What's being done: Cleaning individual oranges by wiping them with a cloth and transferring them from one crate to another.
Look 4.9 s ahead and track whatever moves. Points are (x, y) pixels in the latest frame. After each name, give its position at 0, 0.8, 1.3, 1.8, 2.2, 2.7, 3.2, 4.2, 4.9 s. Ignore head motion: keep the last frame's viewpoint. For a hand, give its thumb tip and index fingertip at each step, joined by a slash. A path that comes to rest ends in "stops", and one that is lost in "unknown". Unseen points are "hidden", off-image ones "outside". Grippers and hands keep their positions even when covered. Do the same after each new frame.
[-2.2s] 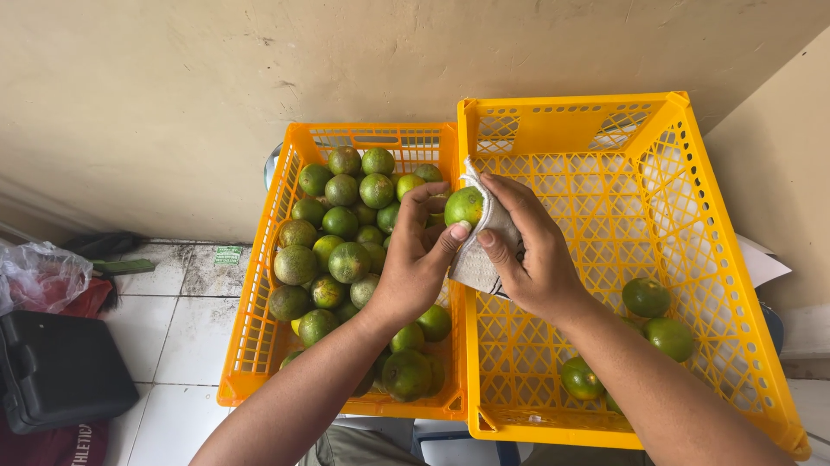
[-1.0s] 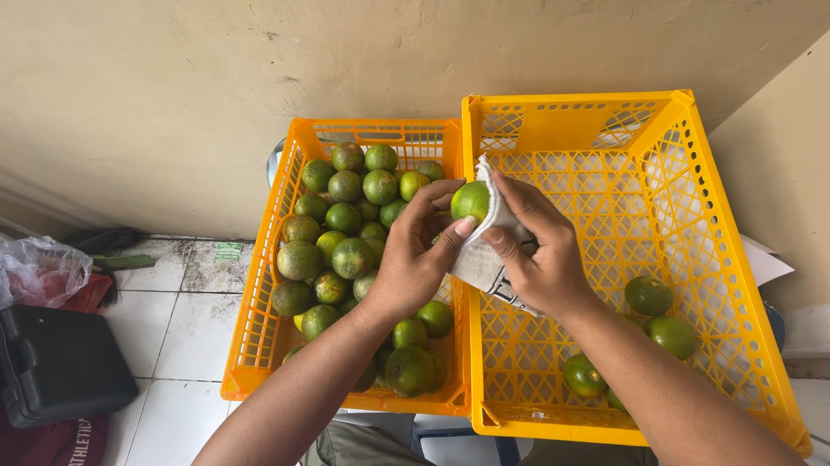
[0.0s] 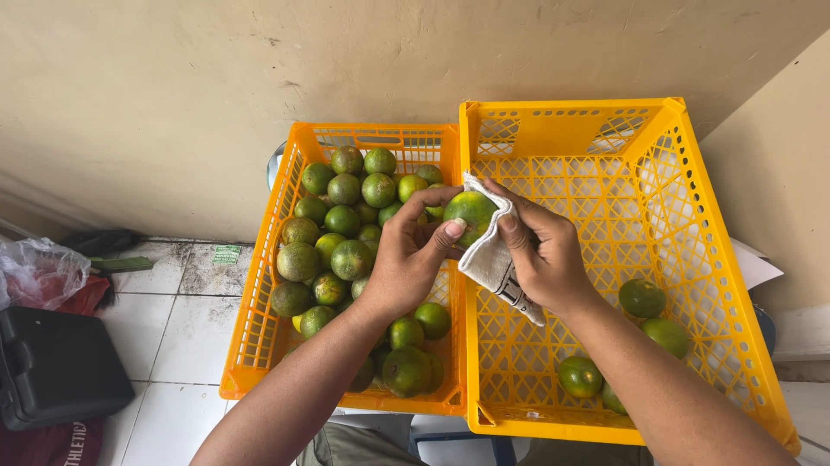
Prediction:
left hand: (458, 220)/(461, 192) (424, 201)/(449, 191) (457, 223)/(450, 181) (446, 216)/(443, 180) (461, 227)/(468, 183) (456, 227)/(466, 179) (457, 228)/(463, 189) (464, 232)/(468, 177) (464, 234)/(465, 191)
right hand: (503, 224)/(486, 186) (492, 235)/(486, 193) (489, 242)/(495, 183) (477, 240)/(481, 179) (498, 233)/(481, 187) (493, 240)/(489, 183) (494, 237)/(483, 185) (492, 240)/(483, 181) (474, 255)/(486, 183)

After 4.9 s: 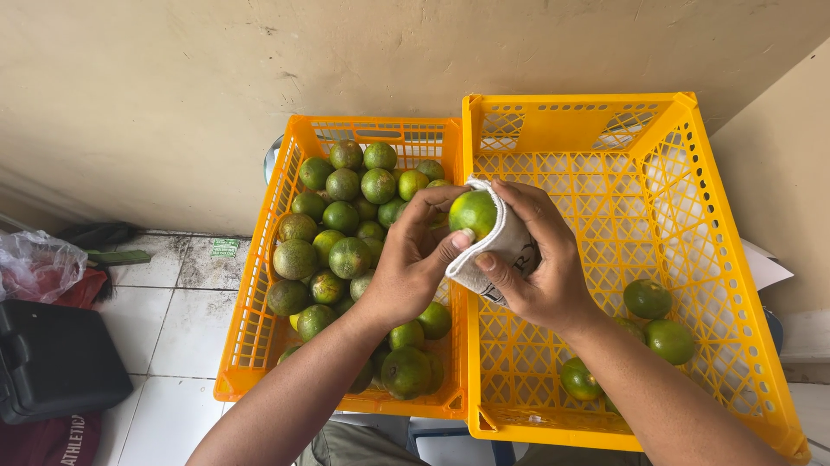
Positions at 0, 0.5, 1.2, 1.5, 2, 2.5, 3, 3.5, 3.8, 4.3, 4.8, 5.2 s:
green orange: (473, 214) (460, 217) (463, 209) (464, 213) (455, 209) (460, 219) (462, 212) (459, 212) (449, 217) (459, 217) (458, 213) (465, 217)
white printed cloth: (499, 246) (492, 247) (496, 239) (492, 244) (485, 241) (483, 258) (481, 251) (479, 253) (474, 250) (483, 256) (487, 244) (497, 243)
left hand: (466, 234)/(468, 190) (457, 217)/(462, 182) (456, 222)/(455, 186) (461, 228)/(463, 188) (441, 218)/(453, 181) (443, 225)/(453, 181) (457, 229)/(470, 187) (457, 225)/(465, 181) (414, 200)/(437, 188) (450, 224)/(466, 183) (466, 246)/(464, 184) (471, 247)/(456, 191)
right hand: (477, 256)/(490, 181) (479, 250)/(481, 187) (479, 245)/(486, 192) (486, 240)/(483, 186) (476, 241)/(477, 185) (496, 235)/(480, 186) (492, 235)/(484, 180) (480, 240)/(482, 182) (470, 245)/(471, 190) (484, 246)/(479, 184) (476, 247)/(474, 187) (487, 238)/(482, 185)

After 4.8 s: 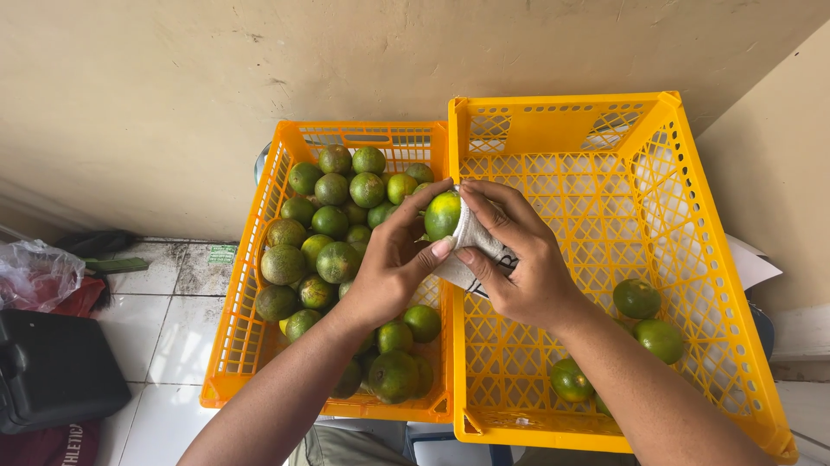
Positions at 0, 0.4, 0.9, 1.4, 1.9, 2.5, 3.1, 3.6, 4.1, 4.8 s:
left hand: (451, 247)/(449, 186) (456, 248)/(442, 192) (456, 241)/(450, 185) (433, 220)/(432, 195) (448, 234)/(427, 173) (433, 230)/(446, 189) (429, 220)/(445, 186) (440, 236)/(451, 189) (398, 205)/(426, 197) (418, 211)/(442, 194)
right hand: (460, 248)/(456, 188) (471, 239)/(465, 186) (471, 241)/(474, 202) (462, 244)/(469, 200) (466, 246)/(472, 194) (468, 249)/(473, 193) (462, 249)/(472, 194) (459, 251)/(468, 195) stops

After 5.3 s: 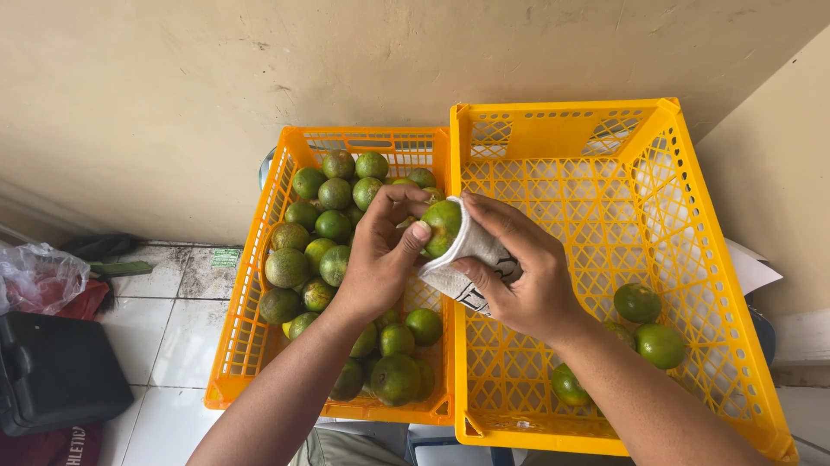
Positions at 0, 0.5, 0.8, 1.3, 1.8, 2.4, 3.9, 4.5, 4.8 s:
white printed cloth: (469, 255) (468, 255) (468, 259) (467, 259) (480, 253) (480, 261) (472, 262) (469, 269) (473, 272)
left hand: (419, 219)/(427, 194) (440, 239)/(456, 196) (405, 205)/(435, 198) (411, 215)/(428, 192) (458, 252)/(457, 191) (446, 236)/(454, 187) (427, 219)/(447, 198) (423, 226)/(441, 199) (435, 231)/(459, 201)
right hand: (461, 259)/(464, 201) (463, 252)/(471, 193) (464, 253)/(467, 198) (467, 253)/(472, 198) (466, 257)/(470, 193) (469, 252)/(474, 193) (457, 257)/(466, 197) (466, 251)/(470, 196) (475, 246)/(470, 197)

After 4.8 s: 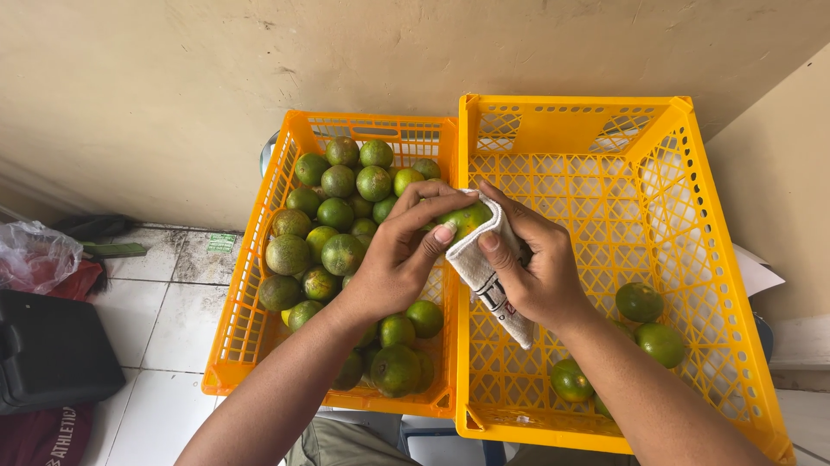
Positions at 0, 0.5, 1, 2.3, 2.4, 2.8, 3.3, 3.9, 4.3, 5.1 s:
white printed cloth: (484, 267) (480, 256) (478, 258) (476, 268) (475, 267) (487, 268) (489, 253) (480, 244) (473, 247) (489, 245)
left hand: (448, 223)/(473, 194) (436, 214)/(452, 189) (423, 202)/(442, 190) (429, 205)/(444, 203) (426, 202)/(443, 209) (462, 231)/(474, 193) (461, 220)/(467, 185) (459, 228)/(450, 193) (431, 207)/(441, 184) (456, 234)/(452, 190)
right hand: (487, 240)/(483, 191) (463, 253)/(478, 190) (467, 251)/(480, 186) (469, 254)/(474, 192) (461, 259)/(472, 193) (491, 238)/(491, 186) (472, 246)/(493, 179) (469, 247)/(471, 180) (468, 242)/(475, 185) (476, 241)/(491, 174)

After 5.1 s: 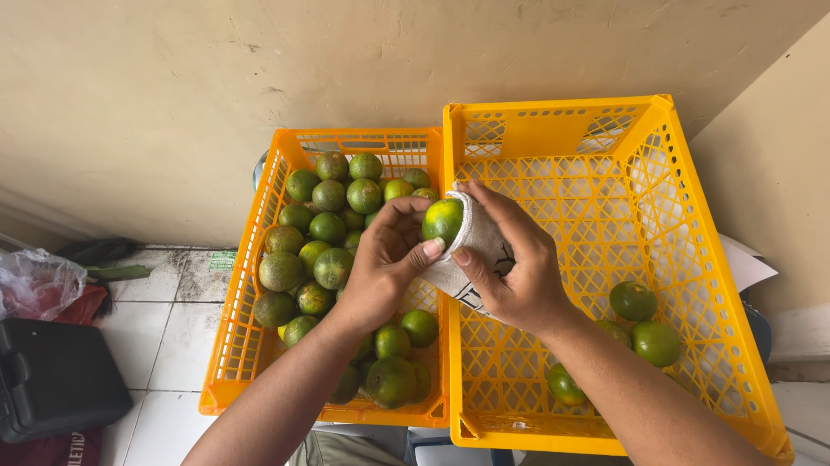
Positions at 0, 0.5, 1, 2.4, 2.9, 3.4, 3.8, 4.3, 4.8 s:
green orange: (442, 221) (444, 224) (442, 242) (432, 233) (426, 237) (433, 219) (426, 235) (435, 228) (435, 231)
white printed cloth: (469, 252) (462, 265) (465, 272) (457, 262) (450, 261) (459, 244) (449, 272) (460, 264) (455, 266)
left hand: (440, 243)/(435, 200) (412, 220)/(429, 200) (430, 223)/(445, 214) (410, 230)/(439, 197) (403, 211)/(419, 213) (414, 231)/(429, 189) (388, 206)/(418, 198) (424, 243)/(441, 194) (411, 223)/(438, 203)
right hand: (457, 250)/(467, 184) (457, 248)/(459, 194) (452, 267)/(447, 206) (443, 270)/(455, 201) (437, 272)/(443, 211) (446, 256)/(454, 202) (437, 272)/(449, 205) (443, 264)/(460, 199) (444, 265)/(458, 199)

